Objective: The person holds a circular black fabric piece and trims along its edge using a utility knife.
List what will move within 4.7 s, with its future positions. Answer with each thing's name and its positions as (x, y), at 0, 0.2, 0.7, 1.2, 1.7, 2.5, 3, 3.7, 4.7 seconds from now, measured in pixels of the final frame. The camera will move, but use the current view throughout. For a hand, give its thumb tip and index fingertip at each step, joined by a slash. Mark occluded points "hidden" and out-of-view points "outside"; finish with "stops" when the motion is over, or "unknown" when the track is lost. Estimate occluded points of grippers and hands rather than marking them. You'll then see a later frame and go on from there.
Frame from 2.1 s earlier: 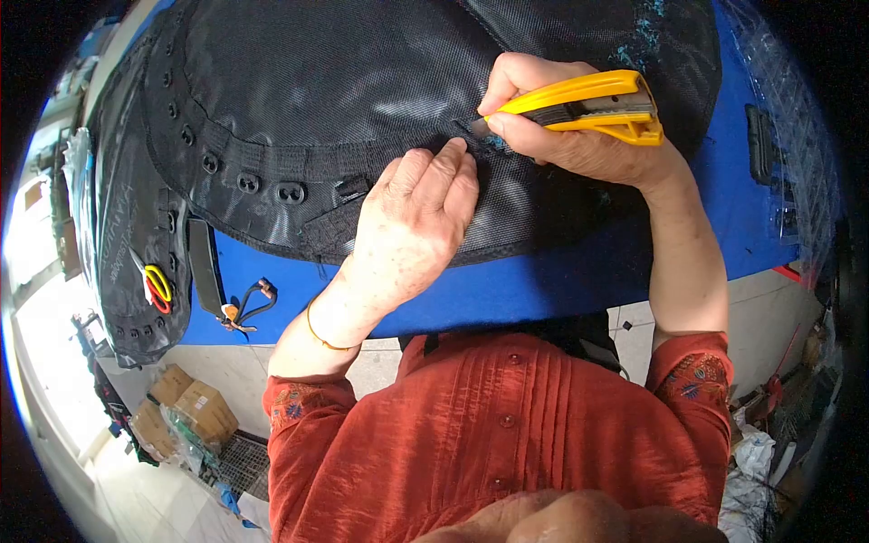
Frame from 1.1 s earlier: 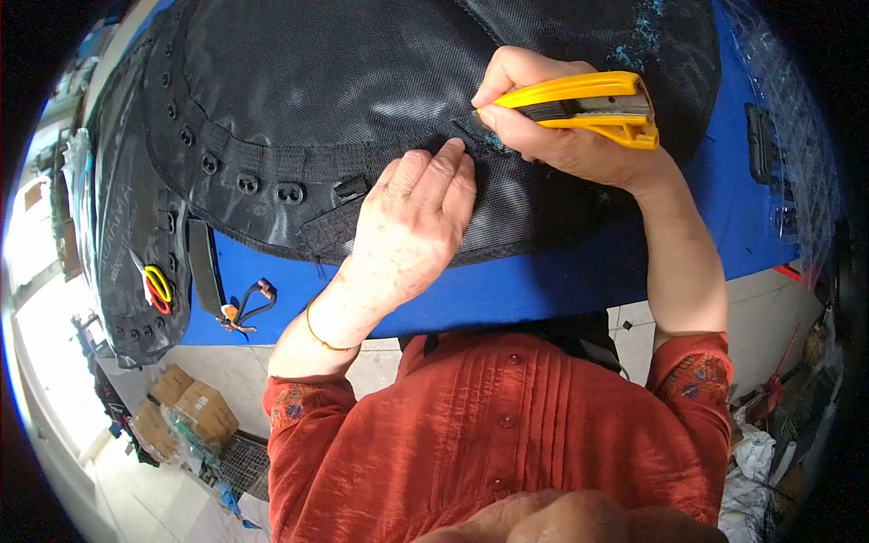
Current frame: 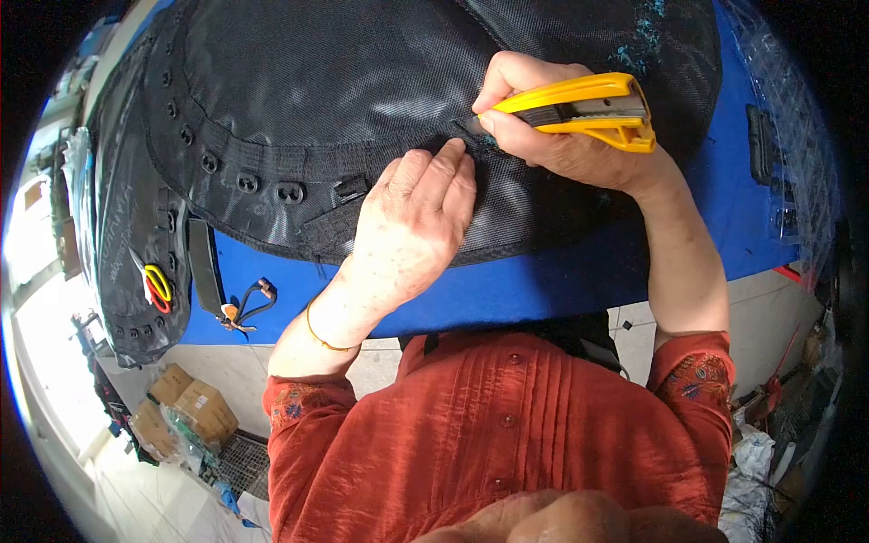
yellow utility knife: (576, 110) (582, 106) (591, 105) (618, 58) (631, 41) (632, 36) (631, 36) (636, 35) (627, 27)
left hand: (448, 197)/(467, 157) (453, 197)/(463, 158) (454, 198)/(464, 160) (449, 198)/(470, 162) (469, 184)/(462, 174) (476, 295)/(461, 263) outside (161, 541)/(181, 519) (477, 134)/(439, 124)
right hand: (491, 126)/(508, 110) (497, 124)/(506, 114) (507, 130)/(523, 122) (536, 77)/(537, 73) (574, 8)/(573, 10) (571, 7)/(568, 8) (566, 8)/(566, 9) (571, 5)/(569, 4) outside/(560, 11)

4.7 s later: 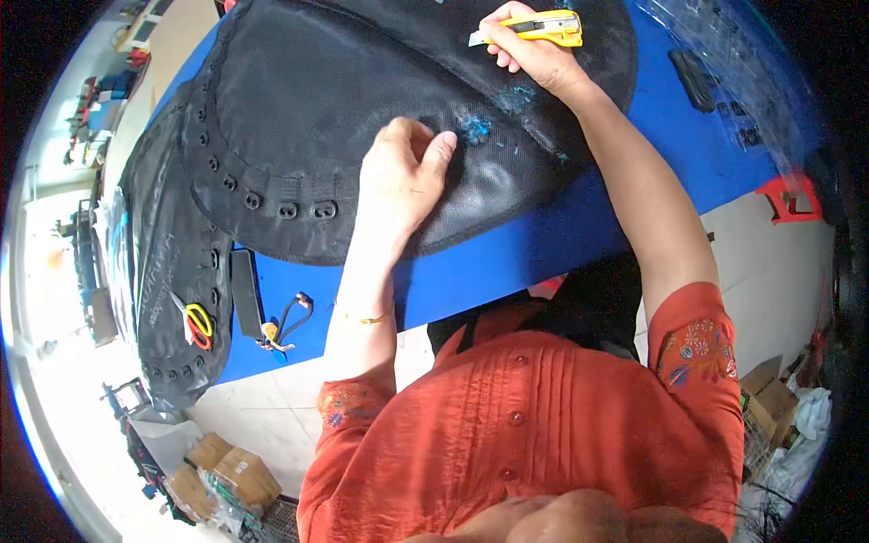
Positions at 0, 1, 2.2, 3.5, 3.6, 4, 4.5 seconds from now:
yellow utility knife: (534, 29) (504, 83) (506, 93) stops
left hand: (448, 133)/(422, 135) (441, 143)/(432, 159) stops
right hand: (485, 23)/(487, 36) (454, 102)/(457, 95) (461, 114)/(466, 103) (455, 110)/(462, 100) (451, 108)/(456, 97) (448, 108)/(449, 96) (454, 113)/(456, 101)

